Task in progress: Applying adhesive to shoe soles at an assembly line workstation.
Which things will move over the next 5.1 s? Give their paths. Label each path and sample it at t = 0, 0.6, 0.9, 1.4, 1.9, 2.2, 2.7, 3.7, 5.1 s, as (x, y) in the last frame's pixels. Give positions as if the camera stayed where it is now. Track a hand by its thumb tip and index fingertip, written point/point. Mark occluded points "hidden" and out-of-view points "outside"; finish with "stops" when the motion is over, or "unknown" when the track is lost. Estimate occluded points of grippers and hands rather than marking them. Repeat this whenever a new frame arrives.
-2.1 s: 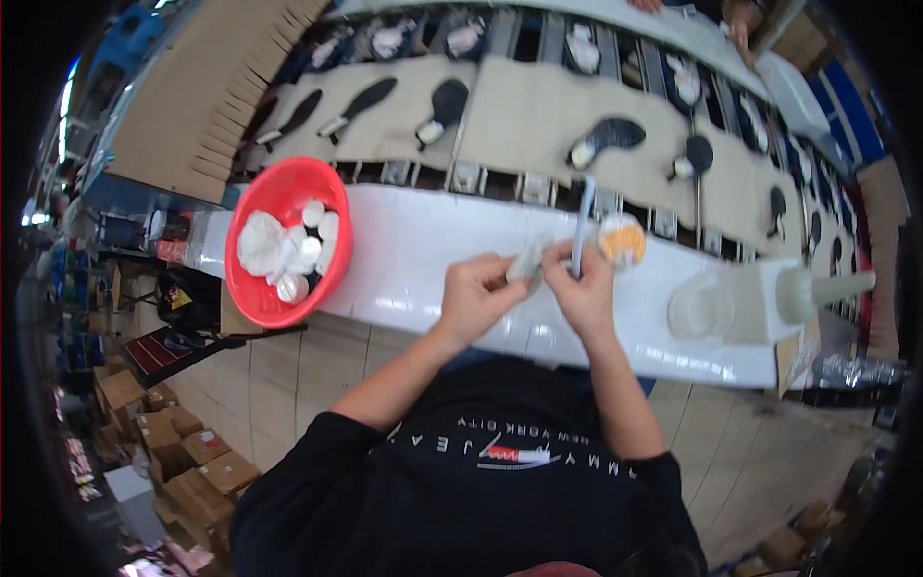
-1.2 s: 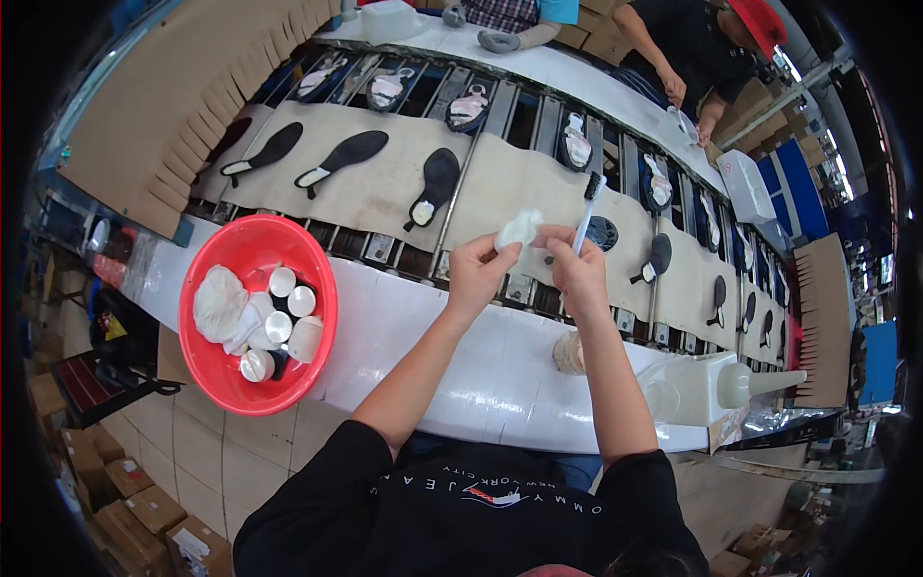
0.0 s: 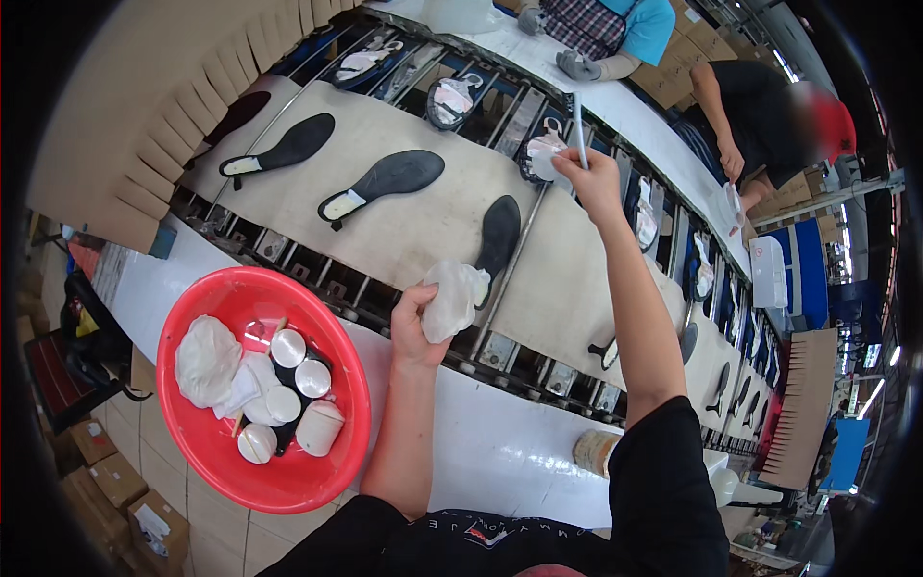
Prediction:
light blue toothbrush: (578, 130) (547, 132) (552, 132) (590, 143) (560, 136) (555, 135) (576, 145) (566, 151) (603, 455)
crumpled white cloth: (453, 299) (455, 301) (455, 300) (454, 297) (456, 296) (453, 297) (450, 295) (438, 291) (447, 278)
left hand: (428, 286)/(452, 271) (431, 288)/(452, 272) (432, 289)/(454, 272) (430, 287)/(452, 269) (432, 285)/(453, 267) (430, 284)/(451, 266) (424, 282)/(445, 269) (417, 277)/(439, 265) (409, 276)/(413, 258)
right hand: (554, 163)/(558, 164) (543, 160)/(548, 158) (545, 160)/(562, 148) (559, 151)/(576, 159) (540, 166)/(548, 169) (542, 163)/(558, 158) (543, 157)/(598, 153) (539, 164)/(596, 164) (584, 482)/(583, 464)

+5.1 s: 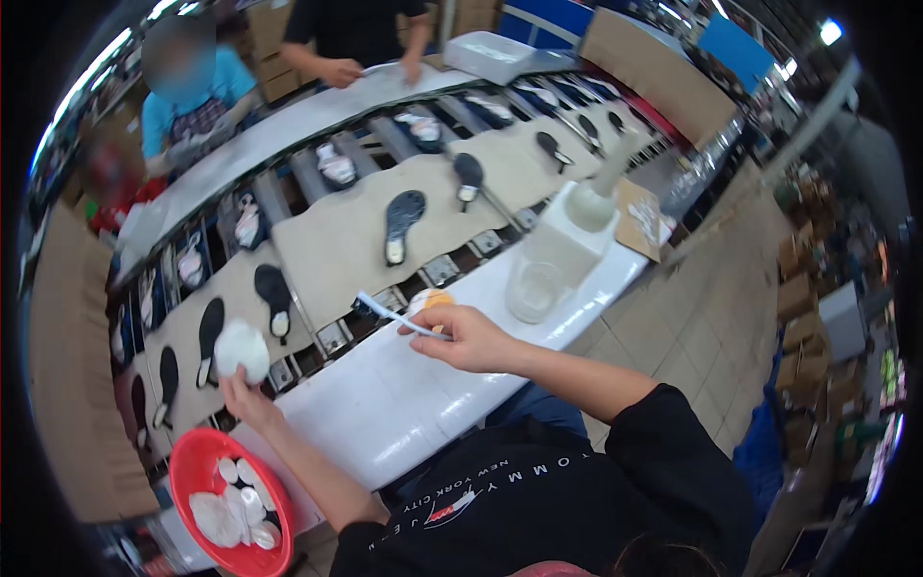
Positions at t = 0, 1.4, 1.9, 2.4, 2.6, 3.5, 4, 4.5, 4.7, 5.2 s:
light blue toothbrush: (401, 319) (490, 327) (501, 306) (549, 291) (544, 301) (549, 317) (458, 306) (427, 291) (431, 320) (444, 405)
crumpled white cloth: (241, 352) hidden (289, 462) stops
black heeled shoe sole: (274, 299) (268, 305) (315, 334) (380, 333) (396, 340) (409, 351) (409, 353) (408, 359) stops
left hand: (235, 372)/(231, 363) (279, 330)/(279, 330) (327, 395)/(326, 365) (399, 429)/(386, 376) (412, 436)/(401, 385) (411, 444)/(407, 393) (418, 445)/(415, 396) unknown
right hand: (412, 350)/(405, 340) (516, 352)/(501, 332) (524, 335)/(515, 312) (571, 313)/(565, 295) (568, 316)/(562, 303) (567, 325)/(556, 329) (496, 319)/(484, 317) (449, 294)/(442, 286) (456, 320)/(446, 312) (478, 400)/(467, 391)

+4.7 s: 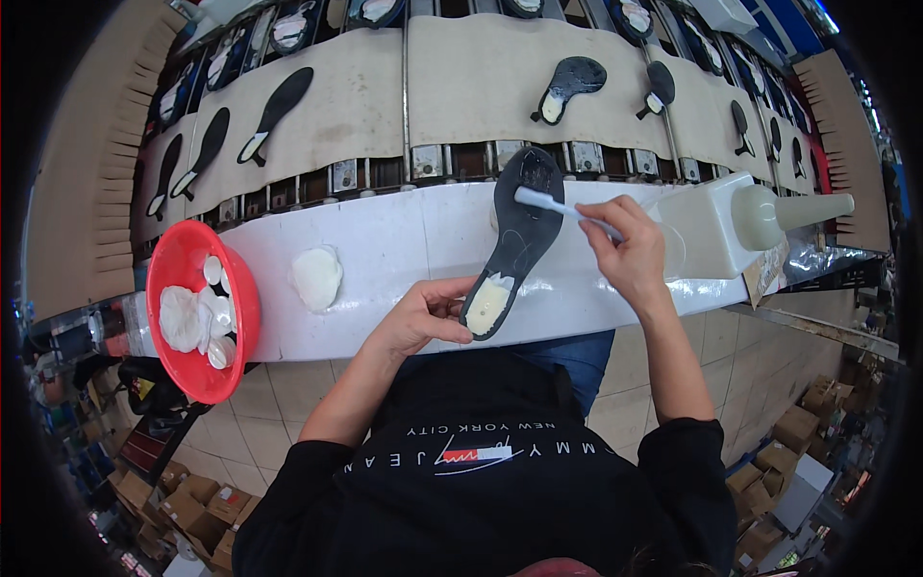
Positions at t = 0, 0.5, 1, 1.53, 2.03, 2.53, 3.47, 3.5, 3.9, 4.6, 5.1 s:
light blue toothbrush: (562, 209) (524, 311) (569, 276) (554, 233) (573, 203) (540, 197) (472, 230) (468, 230) (492, 236) (499, 251) (496, 278)
black heeled shoe sole: (516, 241) (511, 236) (511, 235) (502, 239) (495, 249) (486, 251) (489, 252) (487, 253) (484, 246) (460, 199) (461, 190)
left hand: (466, 346)/(490, 285) (470, 340)/(493, 279) (477, 344)/(493, 279) (464, 345)/(484, 282) (436, 348)/(465, 291) (424, 344)/(455, 294) (451, 351)/(473, 293) (450, 350)/(472, 292) (451, 346)/(471, 286) (458, 319)/(457, 247) (447, 308)/(446, 235)
right hand: (588, 226)/(584, 212) (562, 327)/(558, 313) (586, 316)/(585, 299) (581, 271)/(578, 256) (600, 237)/(594, 223) (568, 223)/(563, 211) (532, 227)/(525, 216) (526, 235)/(519, 224) (533, 257)/(526, 244) (528, 298)/(523, 278) (535, 305)/(528, 287)

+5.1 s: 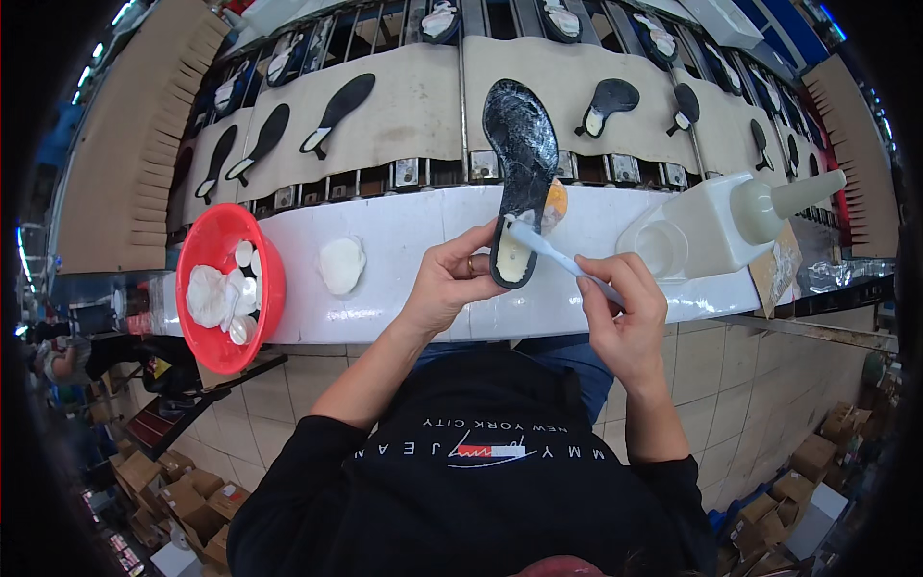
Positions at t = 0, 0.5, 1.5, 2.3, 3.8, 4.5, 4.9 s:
light blue toothbrush: (557, 257) (535, 279) (524, 222) (583, 223) (643, 264) (659, 273) (554, 194)
black heeled shoe sole: (522, 182) (523, 179) (493, 160) (442, 100) (426, 97) stops
black heeled shoe sole: (339, 111) (339, 111) (339, 111) (339, 111) (496, 222) (496, 231) (496, 240)
left hand: (506, 290)/(507, 222) (485, 290)/(496, 225) (479, 268)/(476, 216) (393, 136)/(396, 118) (454, 318)/(480, 271) (454, 315)/(481, 277) (455, 326)/(483, 284)
right hand: (591, 283)/(586, 264) (578, 296)/(570, 281) (562, 258)/(554, 244) (585, 256)/(574, 249) (653, 295)/(655, 282) (662, 298)/(643, 283) (578, 224)/(574, 207)

